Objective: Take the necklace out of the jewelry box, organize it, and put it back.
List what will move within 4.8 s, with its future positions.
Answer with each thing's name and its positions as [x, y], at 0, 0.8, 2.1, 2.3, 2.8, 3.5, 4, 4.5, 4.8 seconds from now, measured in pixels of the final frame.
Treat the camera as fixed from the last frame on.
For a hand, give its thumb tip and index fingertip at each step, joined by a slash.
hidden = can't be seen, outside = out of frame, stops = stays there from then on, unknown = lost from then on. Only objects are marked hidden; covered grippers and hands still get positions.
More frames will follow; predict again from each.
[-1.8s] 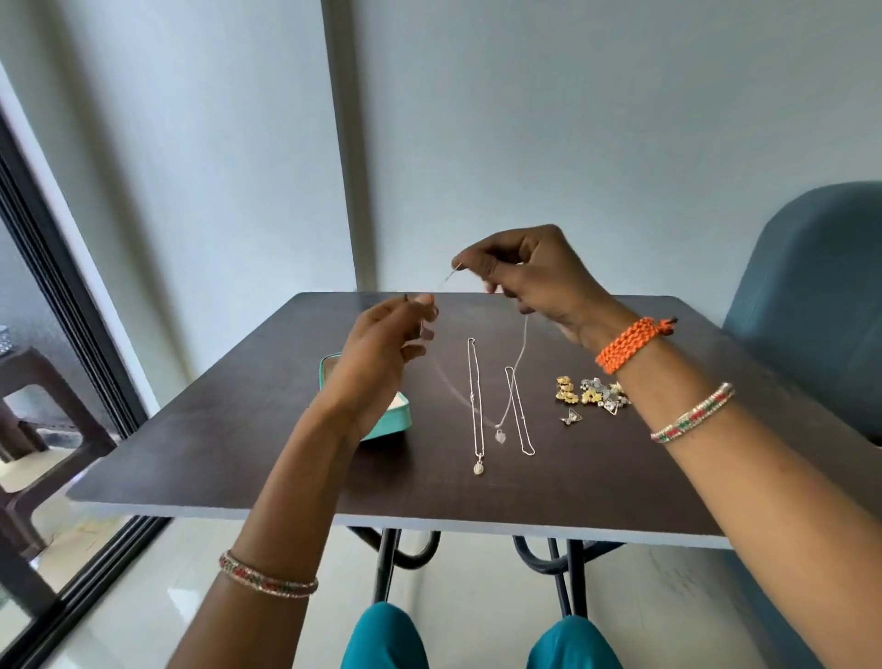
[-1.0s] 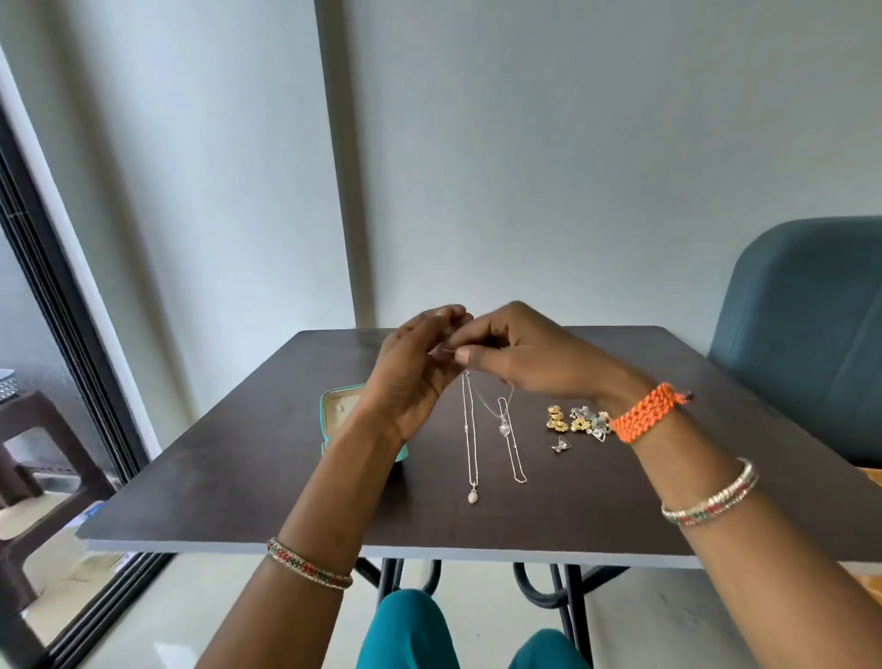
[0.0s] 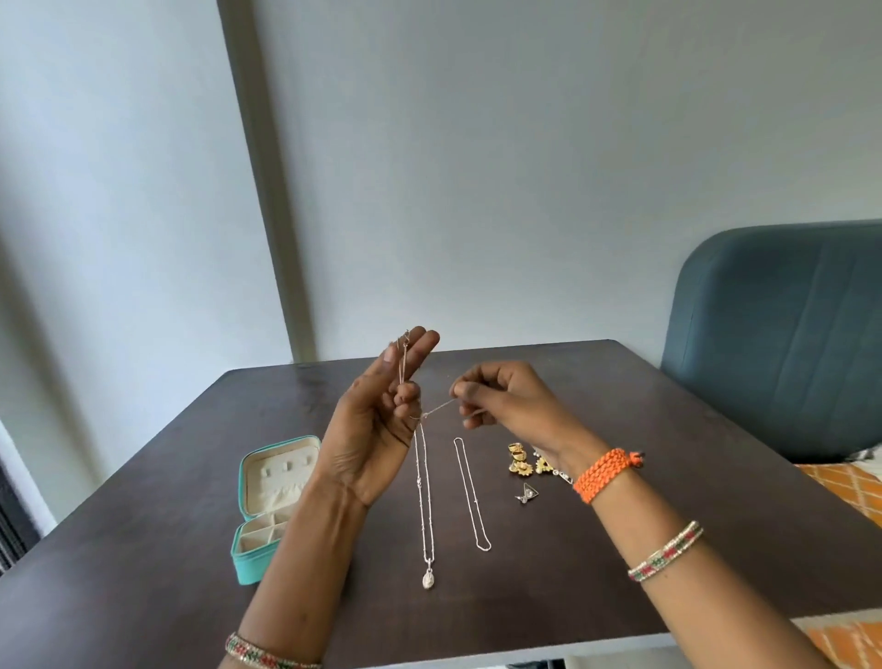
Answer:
thin silver necklace with small pendant: [420, 401] [418, 417] [429, 459] [424, 445] [440, 447] [435, 407] [417, 413] [429, 426] [424, 424]
left hand: [401, 351]/[427, 335] [354, 374]/[354, 381] [442, 442]/[449, 441] [422, 423]/[447, 415] [440, 409]/[477, 431] [407, 394]/[420, 394] [422, 390]/[419, 418] [410, 380]/[409, 369] [419, 396]/[414, 365]
right hand: [458, 385]/[451, 395] [456, 383]/[458, 386] [443, 409]/[426, 402] [456, 411]/[436, 407] [434, 407]/[438, 413] [437, 383]/[437, 393] [427, 391]/[421, 398] [428, 389]/[421, 392] [424, 388]/[416, 397]

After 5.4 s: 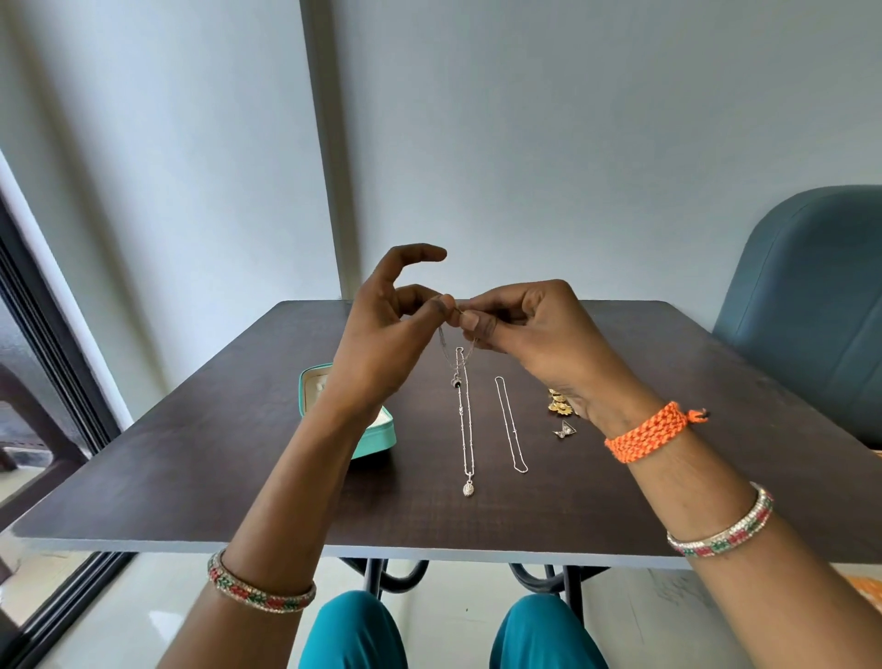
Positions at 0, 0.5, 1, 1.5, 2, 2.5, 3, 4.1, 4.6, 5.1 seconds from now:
thin silver necklace with small pendant: [456, 349] [423, 370] [375, 372] [395, 368] [386, 368] [388, 365] [411, 365] [388, 367] [381, 358] [372, 362]
teal jewelry box: [351, 417] [351, 417] [351, 417] [350, 423] [380, 403] [382, 406] [390, 390] stops
left hand: [451, 299]/[451, 253] [407, 327]/[400, 284] [350, 340]/[362, 342] [331, 381]/[329, 401] [359, 360]/[366, 360] [358, 359]/[359, 348] [402, 376]/[404, 379] [366, 351]/[373, 367] [339, 342]/[343, 363] [331, 332]/[363, 335]
right hand: [460, 320]/[451, 302] [415, 332]/[408, 333] [378, 346]/[371, 354] [401, 338]/[391, 341] [379, 343]/[373, 344] [380, 351]/[372, 354] [407, 334]/[401, 334] [408, 342]/[403, 343] [423, 337]/[419, 335] [386, 364]/[383, 349]

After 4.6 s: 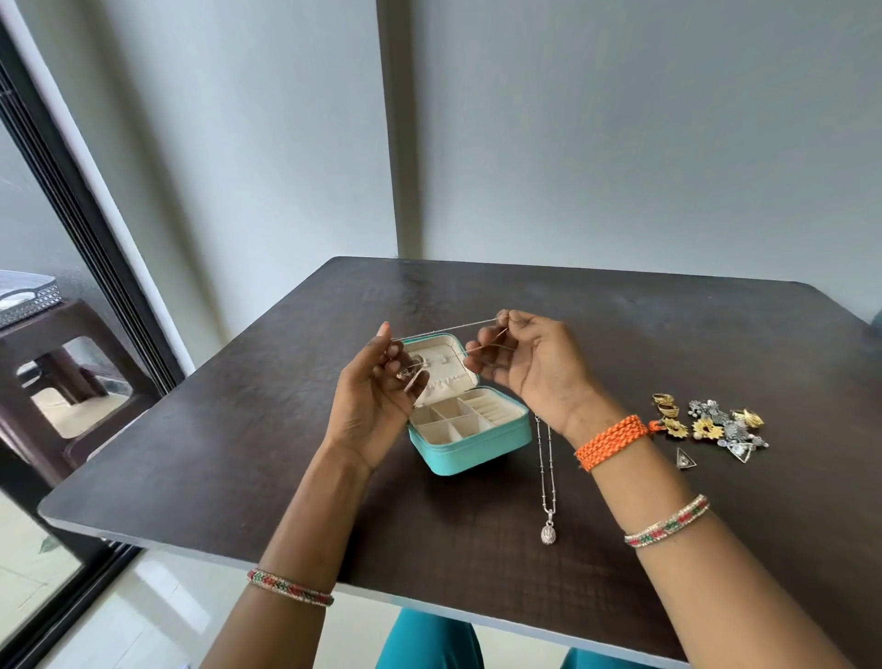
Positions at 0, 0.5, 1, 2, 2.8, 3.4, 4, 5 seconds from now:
thin silver necklace with small pendant: [444, 348] [432, 353] [442, 344] [427, 347] [451, 369] [445, 376] [461, 373] [432, 382]
left hand: [393, 324]/[396, 352] [383, 314]/[422, 316] [408, 327]/[458, 336] [410, 337]/[431, 326] [467, 375]/[469, 370] [427, 340]/[462, 354] [445, 367]/[453, 365] [434, 346]/[451, 364]
right hand: [499, 322]/[496, 322] [450, 355]/[448, 336] [465, 361]/[434, 370] [473, 348]/[467, 331] [472, 351]/[439, 319] [456, 341]/[437, 357] [464, 342]/[469, 361] [453, 347]/[437, 357]

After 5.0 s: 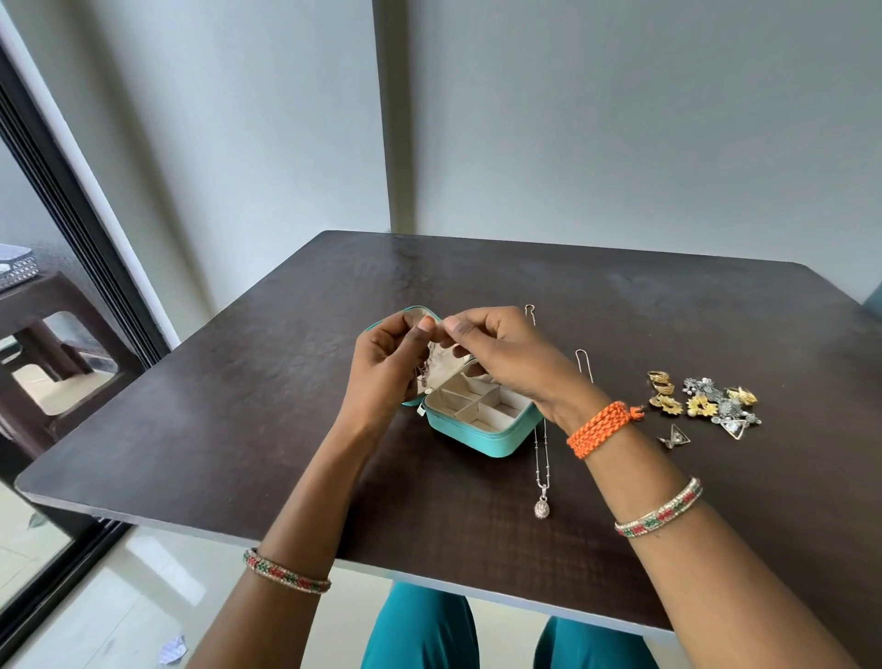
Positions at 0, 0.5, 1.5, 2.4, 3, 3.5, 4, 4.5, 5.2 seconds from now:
thin silver necklace with small pendant: [426, 356] [435, 357] [460, 326] [436, 357] [432, 353] [436, 355] [439, 365] [437, 365] [431, 371]
teal jewelry box: [459, 388] [459, 388] [457, 383] [456, 415] [464, 417] [466, 422] stops
left hand: [428, 319]/[446, 338] [433, 316]/[445, 338] [385, 334]/[372, 347] [393, 309]/[427, 308] [407, 315]/[433, 315] [413, 317]/[438, 319] [420, 320]/[443, 322] [419, 316]/[440, 323] [413, 316]/[434, 325]
right hand: [448, 321]/[431, 332] [437, 335]/[436, 335] [450, 296]/[447, 301] [419, 331]/[418, 330] [425, 318]/[420, 305] [429, 319]/[426, 311] [438, 320]/[456, 319] [441, 329]/[443, 324] [451, 333]/[430, 321]

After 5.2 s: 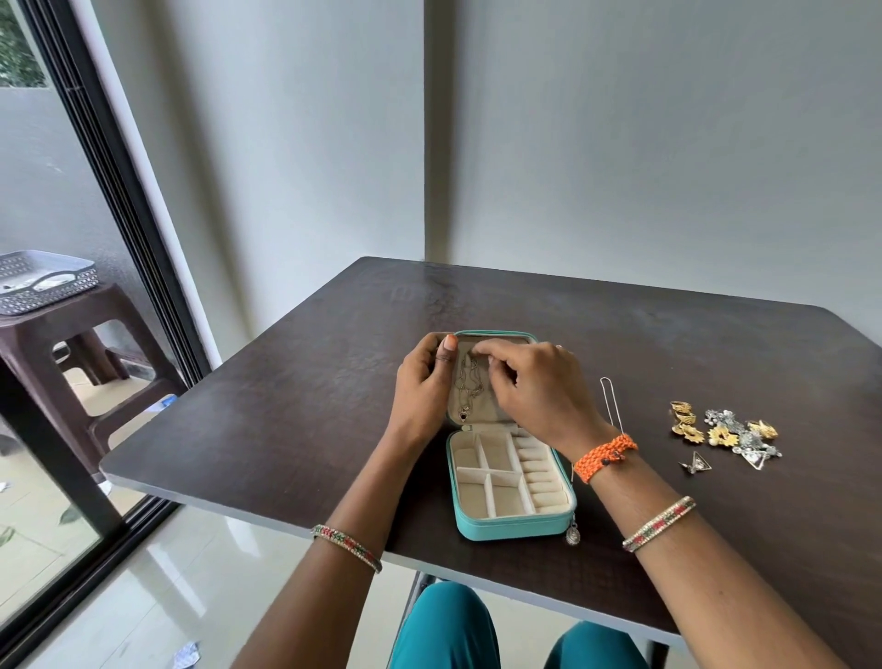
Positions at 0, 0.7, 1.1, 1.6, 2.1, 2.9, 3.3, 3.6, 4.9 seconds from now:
thin silver necklace with small pendant: [466, 389] [453, 379] [452, 376] [450, 378] [449, 379] [449, 379] [449, 379] [449, 379] hidden
teal jewelry box: [502, 437] [488, 427] [485, 427] [484, 427] [484, 427] [534, 443] stops
plain silver chain: [611, 406] [611, 406] [611, 406] [611, 406] [611, 406] [611, 406] [611, 406] [720, 475] [824, 369]
left hand: [455, 337]/[472, 346] [436, 329]/[451, 333] [433, 328]/[448, 331] [432, 328]/[448, 334] [427, 332]/[448, 340] [483, 346]/[502, 331] [576, 385]/[596, 387] [571, 384]/[590, 387] [530, 253]/[526, 277]
right hand: [489, 354]/[470, 342] [469, 396]/[454, 403] [468, 396]/[448, 372] [468, 400]/[446, 391] [510, 356]/[496, 357] [593, 376]/[577, 380] [612, 423]/[635, 422] [623, 425]/[632, 422] [733, 311]/[727, 280]

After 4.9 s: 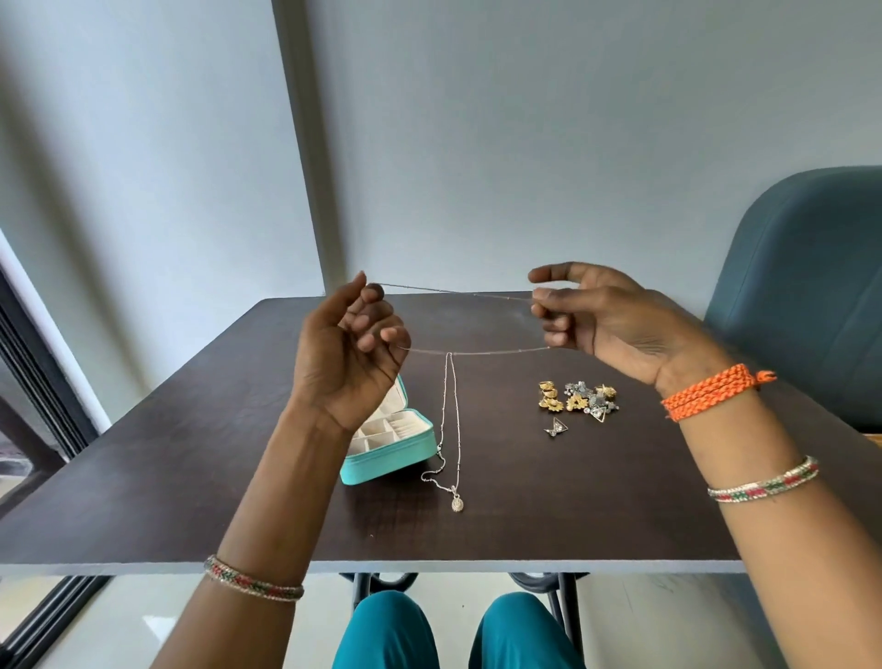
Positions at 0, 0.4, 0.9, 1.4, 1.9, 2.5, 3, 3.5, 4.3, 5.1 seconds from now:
plain silver chain: [462, 323] [474, 376] [482, 369] [486, 367] [451, 352] [408, 361] [448, 376] [447, 357] [453, 368] [453, 380]
left hand: [369, 276]/[366, 296] [424, 297]/[441, 284] [457, 328]/[484, 327] [452, 337]/[488, 335] [392, 310]/[444, 293] [380, 328]/[394, 307] [428, 348]/[450, 350] [463, 346]/[458, 325] [463, 354]/[464, 341] [436, 334]/[483, 349]
right hand: [530, 301]/[526, 279] [477, 337]/[452, 289] [480, 297]/[453, 257] [491, 319]/[472, 293] [464, 376]/[465, 382] [431, 372]/[418, 388] [451, 335]/[431, 334] [454, 340]/[446, 307] [470, 345]/[471, 317] [476, 358]/[451, 353]

